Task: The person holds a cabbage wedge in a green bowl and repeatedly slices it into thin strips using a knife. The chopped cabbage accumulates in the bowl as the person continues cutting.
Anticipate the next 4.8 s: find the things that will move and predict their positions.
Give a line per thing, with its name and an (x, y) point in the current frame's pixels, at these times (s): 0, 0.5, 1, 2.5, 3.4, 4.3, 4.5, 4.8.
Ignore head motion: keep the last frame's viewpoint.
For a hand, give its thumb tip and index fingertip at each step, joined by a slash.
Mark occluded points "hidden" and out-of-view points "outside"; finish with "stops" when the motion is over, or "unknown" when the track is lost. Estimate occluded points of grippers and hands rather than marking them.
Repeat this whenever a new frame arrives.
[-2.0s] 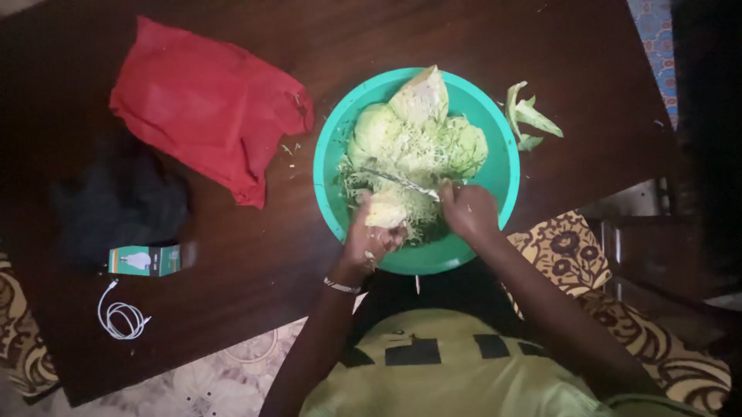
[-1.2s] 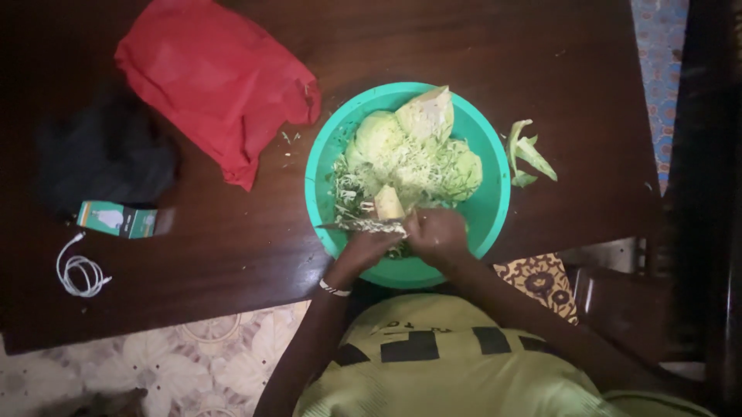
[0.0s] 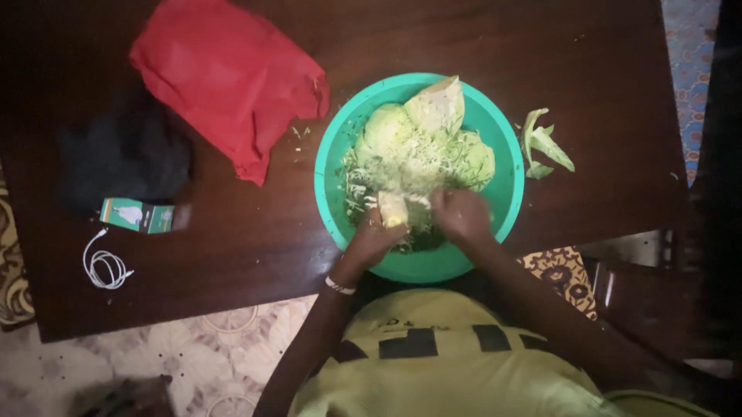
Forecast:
knife with orange and green handle: (412, 198) (402, 181) (402, 202) (405, 206) (404, 209) (406, 207) (410, 189) (387, 207)
small cabbage wedge with core: (393, 210) (389, 208) (388, 201) (389, 205) (387, 194) (389, 200) (386, 205) (385, 196)
left hand: (406, 229)/(403, 212) (405, 223)/(402, 211) (400, 224)/(398, 223) (395, 224)/(385, 201) (396, 220)/(396, 206) (397, 220)/(404, 224) (388, 218)/(401, 223) (398, 225)/(404, 223)
right hand: (435, 189)/(440, 217) (430, 187)/(436, 212) (428, 194)/(433, 215) (429, 195)/(437, 214) (433, 200)/(432, 218) (431, 200)/(437, 215) (439, 192)/(444, 217) (422, 204)/(423, 217)

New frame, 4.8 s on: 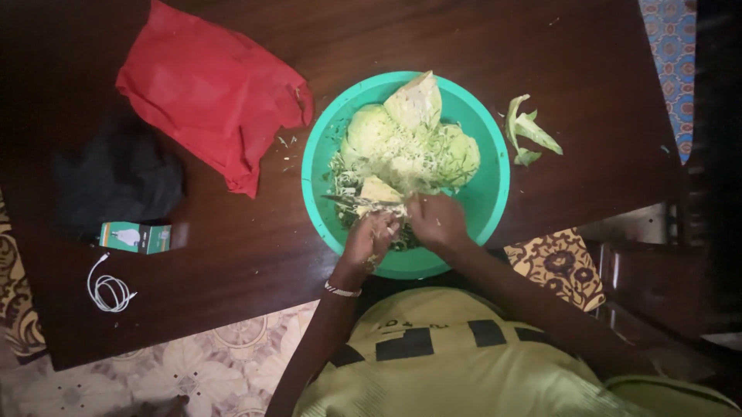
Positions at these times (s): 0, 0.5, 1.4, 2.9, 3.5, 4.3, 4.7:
knife with orange and green handle: (380, 205) (399, 185) (405, 151) (370, 195) (371, 194) (390, 159) (378, 202)
small cabbage wedge with core: (378, 195) (381, 204) (397, 200) (386, 182) (386, 185) (379, 190) (380, 191)
left hand: (392, 222)/(398, 220) (378, 214)/(384, 217) (379, 179)/(394, 168) (335, 167)/(370, 161) (329, 171)/(371, 172) (340, 171)/(376, 160) (348, 164)/(380, 163)
right hand: (414, 200)/(417, 213) (427, 184)/(437, 198) (404, 191)/(408, 171) (385, 225)/(388, 218) (391, 228)/(394, 225) (407, 189)/(412, 181) (394, 223)/(396, 218)

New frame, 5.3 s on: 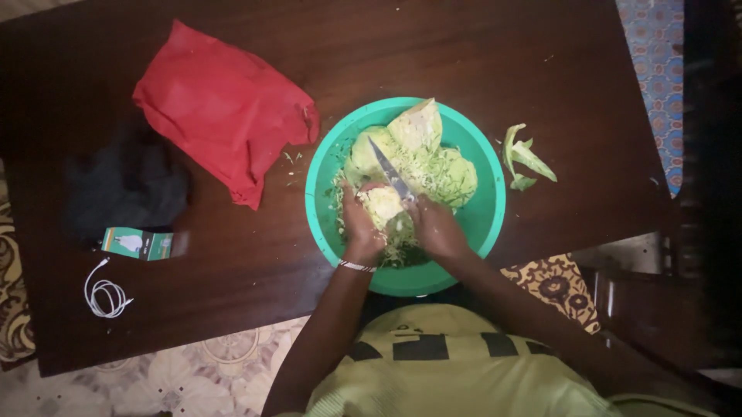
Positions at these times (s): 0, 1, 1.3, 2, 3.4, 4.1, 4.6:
knife with orange and green handle: (399, 184) (402, 176) (376, 207) (378, 198) (396, 180) (386, 198) (396, 185)
left hand: (341, 180)/(380, 181) (334, 178)/(384, 182) (334, 177)/(383, 179) (337, 177)/(380, 180) (333, 179)/(375, 182) (322, 195)/(352, 186) (327, 188)/(365, 183)
right hand: (411, 206)/(416, 211) (416, 203)/(422, 210) (399, 233)/(401, 230) (397, 221)/(403, 231) (410, 204)/(417, 213) (403, 230)/(404, 225) (415, 209)/(419, 213)

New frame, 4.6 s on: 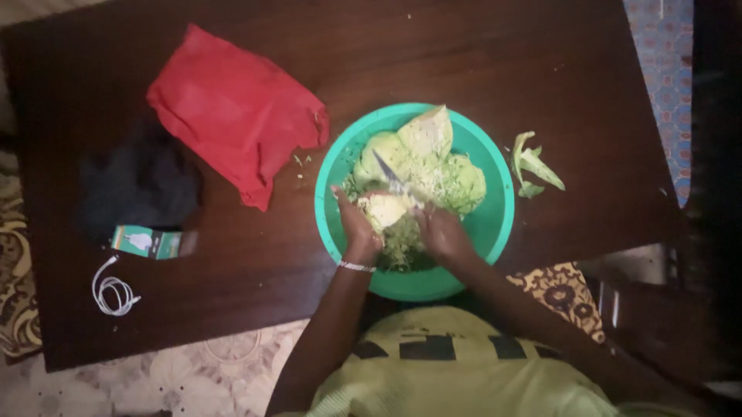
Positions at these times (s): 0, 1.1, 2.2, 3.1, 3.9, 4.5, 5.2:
knife with orange and green handle: (401, 189) (376, 206) (419, 173) (408, 181) (393, 189) (410, 186) (411, 187)
small cabbage wedge with core: (385, 210) (394, 206) (384, 194) (386, 194) (378, 197) (378, 196) (383, 190)
left hand: (333, 191)/(371, 187) (335, 187)/(369, 178) (392, 207)/(376, 176) (390, 191)/(371, 184) (371, 192)/(369, 190) (393, 212)/(371, 183) (386, 210)/(371, 178)
right hand: (420, 213)/(423, 218) (399, 237)/(401, 234) (424, 206)/(427, 213) (407, 209)/(413, 214) (402, 214)/(412, 228) (410, 216)/(411, 219) (407, 211)/(404, 212)

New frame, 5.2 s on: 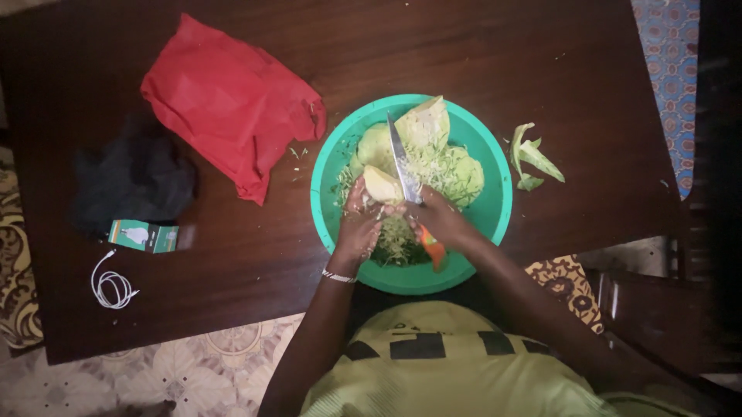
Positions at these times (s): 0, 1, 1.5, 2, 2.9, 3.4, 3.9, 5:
knife with orange and green handle: (409, 183) (397, 193) (394, 191) (407, 193) (394, 195) (411, 185) (406, 180) (584, 119)
small cabbage wedge with core: (381, 185) (380, 188) (380, 192) (382, 190) (380, 194) (371, 189) (392, 203) (548, 153)
left hand: (383, 205)/(369, 173) (388, 211)/(374, 174) (390, 216)/(375, 175) (388, 215)/(376, 176) (389, 214)/(379, 175) (389, 212)/(365, 174) (396, 215)/(386, 189) (366, 174)/(361, 161)
right hand: (404, 207)/(402, 208) (399, 212)/(391, 222) (415, 207)/(409, 230) (422, 203)/(417, 218) (402, 217)/(398, 232) (415, 220)/(425, 211) (418, 211)/(421, 196) (549, 154)/(559, 153)

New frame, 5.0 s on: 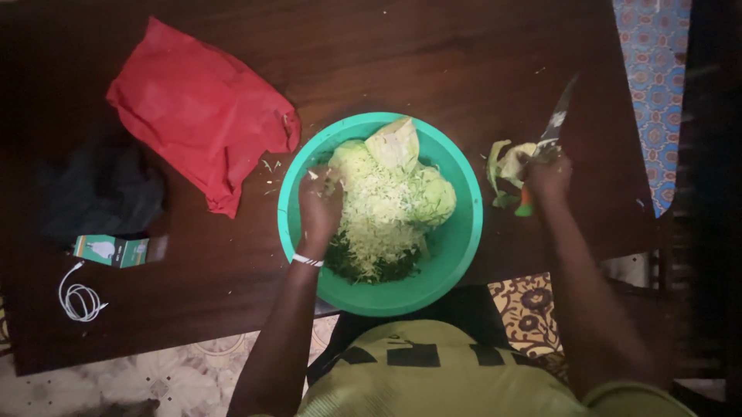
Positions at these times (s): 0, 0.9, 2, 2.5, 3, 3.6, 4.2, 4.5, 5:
knife with orange and green handle: (553, 127) (414, 140) (409, 161) (398, 162) (395, 185) (396, 153) (373, 209) (362, 215) (364, 212)
small cabbage wedge with core: (518, 161) (524, 202) stops
large cabbage wedge: (394, 145) (373, 163) (350, 190) (348, 191) (330, 181) (339, 188) (347, 198) (353, 193) (361, 192)
left hand: (341, 181)/(337, 168) (380, 160)/(365, 136) (362, 184)/(330, 165) (349, 175)/(328, 167) (325, 168)/(311, 164) (329, 176)/(331, 167) (328, 182)/(355, 172) (328, 180)/(352, 167) (334, 179)/(361, 166)
right hand: (521, 161)/(530, 160) (395, 193)/(414, 167) (392, 197)/(397, 186) (395, 206)/(400, 202) (392, 218)/(398, 208) (393, 197)/(405, 177) (376, 236)/(379, 229) (368, 243)/(373, 240) (377, 247)/(372, 233)

